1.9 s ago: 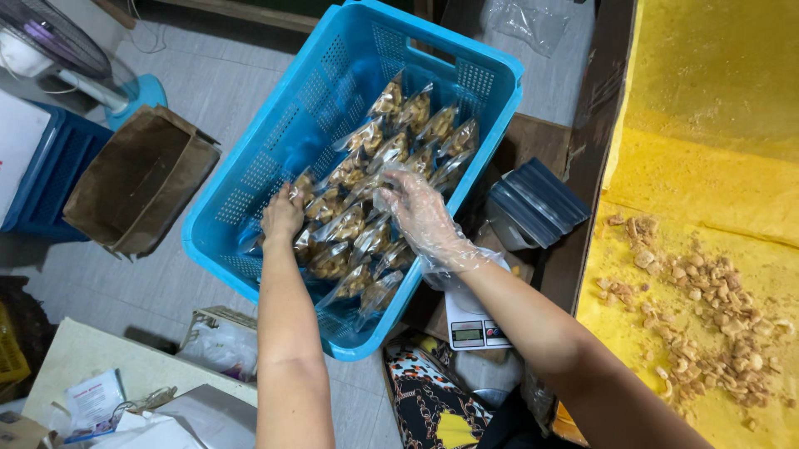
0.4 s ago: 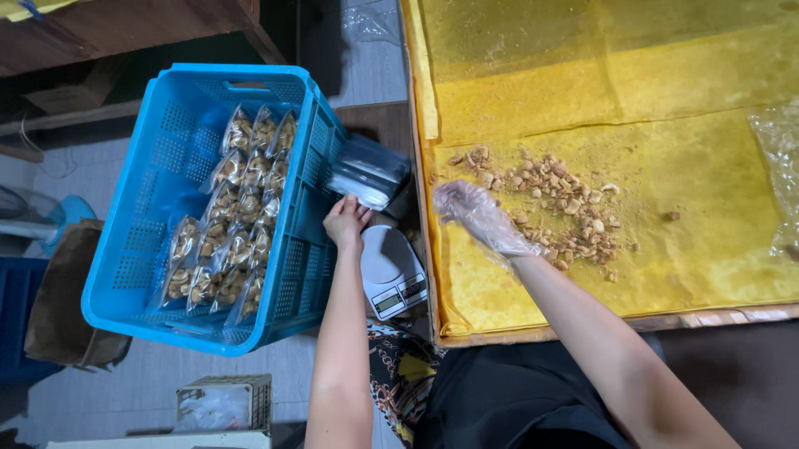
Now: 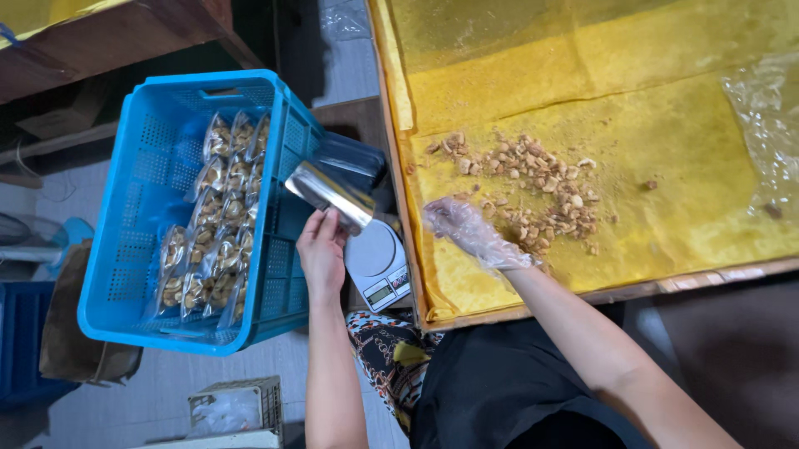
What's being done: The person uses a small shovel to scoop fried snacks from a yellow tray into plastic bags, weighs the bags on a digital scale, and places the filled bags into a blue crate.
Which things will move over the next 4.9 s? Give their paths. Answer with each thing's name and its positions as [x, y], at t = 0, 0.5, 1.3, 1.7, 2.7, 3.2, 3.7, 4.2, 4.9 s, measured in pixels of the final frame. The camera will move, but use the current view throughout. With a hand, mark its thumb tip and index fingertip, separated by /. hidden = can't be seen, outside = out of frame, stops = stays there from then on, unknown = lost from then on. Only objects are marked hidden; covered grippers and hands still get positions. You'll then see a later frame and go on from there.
silver-backed clear plastic pouch: [330, 197] [435, 196] [479, 210] [444, 206] [462, 190] [454, 191] [481, 179] [479, 188] [440, 208]
left hand: [331, 216]/[333, 207] [476, 233]/[468, 235] [477, 222]/[482, 213] [471, 231]/[474, 197] [410, 205]/[402, 200] [419, 197]/[423, 195] [418, 194]/[427, 200] [419, 194]/[418, 191] [418, 228]/[428, 186]
right hand: [429, 217]/[428, 211] [482, 221]/[475, 226] [486, 223]/[488, 225] [478, 201]/[482, 210] [519, 178]/[519, 161] [501, 191]/[480, 190] [540, 169]/[531, 173] [488, 176]/[478, 181] [491, 142]/[482, 136]

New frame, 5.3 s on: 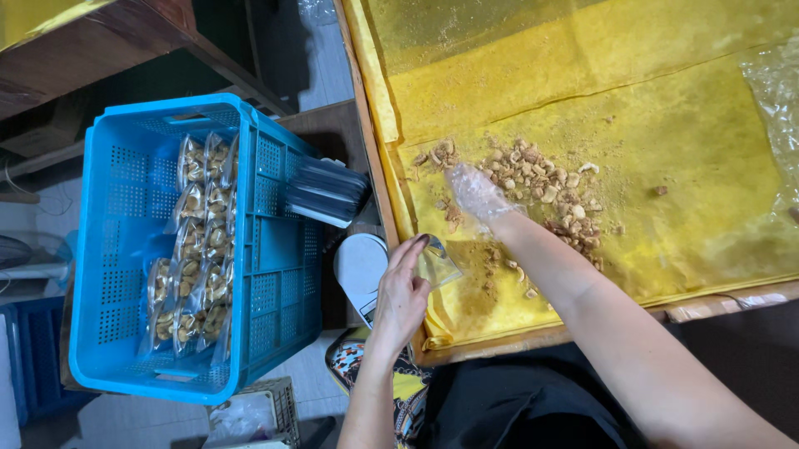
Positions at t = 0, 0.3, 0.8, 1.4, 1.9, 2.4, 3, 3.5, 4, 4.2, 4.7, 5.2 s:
silver-backed clear plastic pouch: [436, 262] [438, 267] [447, 274] [443, 276] [423, 258] [440, 294] [443, 295] [445, 297] [448, 295] [448, 293] [455, 294] [459, 296]
left hand: [417, 282]/[422, 239] [420, 286]/[422, 242] [429, 292]/[433, 251] [433, 293]/[427, 255] [436, 274]/[424, 237] [434, 312]/[422, 270] [436, 314]/[424, 271] [438, 317]/[426, 273] [442, 314]/[431, 272] [442, 314]/[432, 271] [449, 314]/[439, 273] [450, 315]/[441, 275]
right hand: [457, 186]/[449, 176] [453, 164]/[451, 153] [440, 164]/[442, 154] [432, 169]/[431, 170] [448, 273]/[412, 260] [511, 254]/[503, 241] [537, 250]/[516, 240] [524, 239]/[515, 239] [535, 234]/[528, 204] [547, 196]/[539, 190] [550, 179]/[548, 169] [540, 177]/[547, 169]

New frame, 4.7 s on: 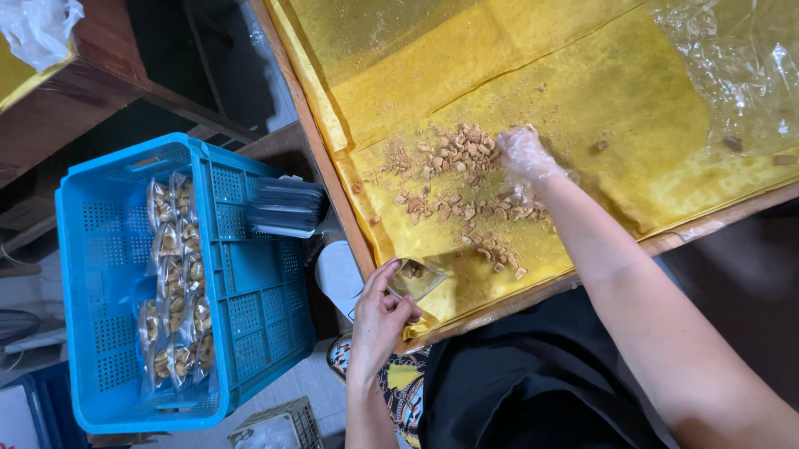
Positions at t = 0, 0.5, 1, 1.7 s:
silver-backed clear plastic pouch: [415, 279] [419, 280] [418, 276] [411, 247]
left hand: [410, 299]/[397, 262] [412, 299]/[399, 264] [411, 298]/[399, 260] [427, 260]/[416, 227]
right hand: [503, 156]/[500, 146] [495, 156]/[501, 147] [484, 162]/[480, 147] [435, 257]/[406, 247]

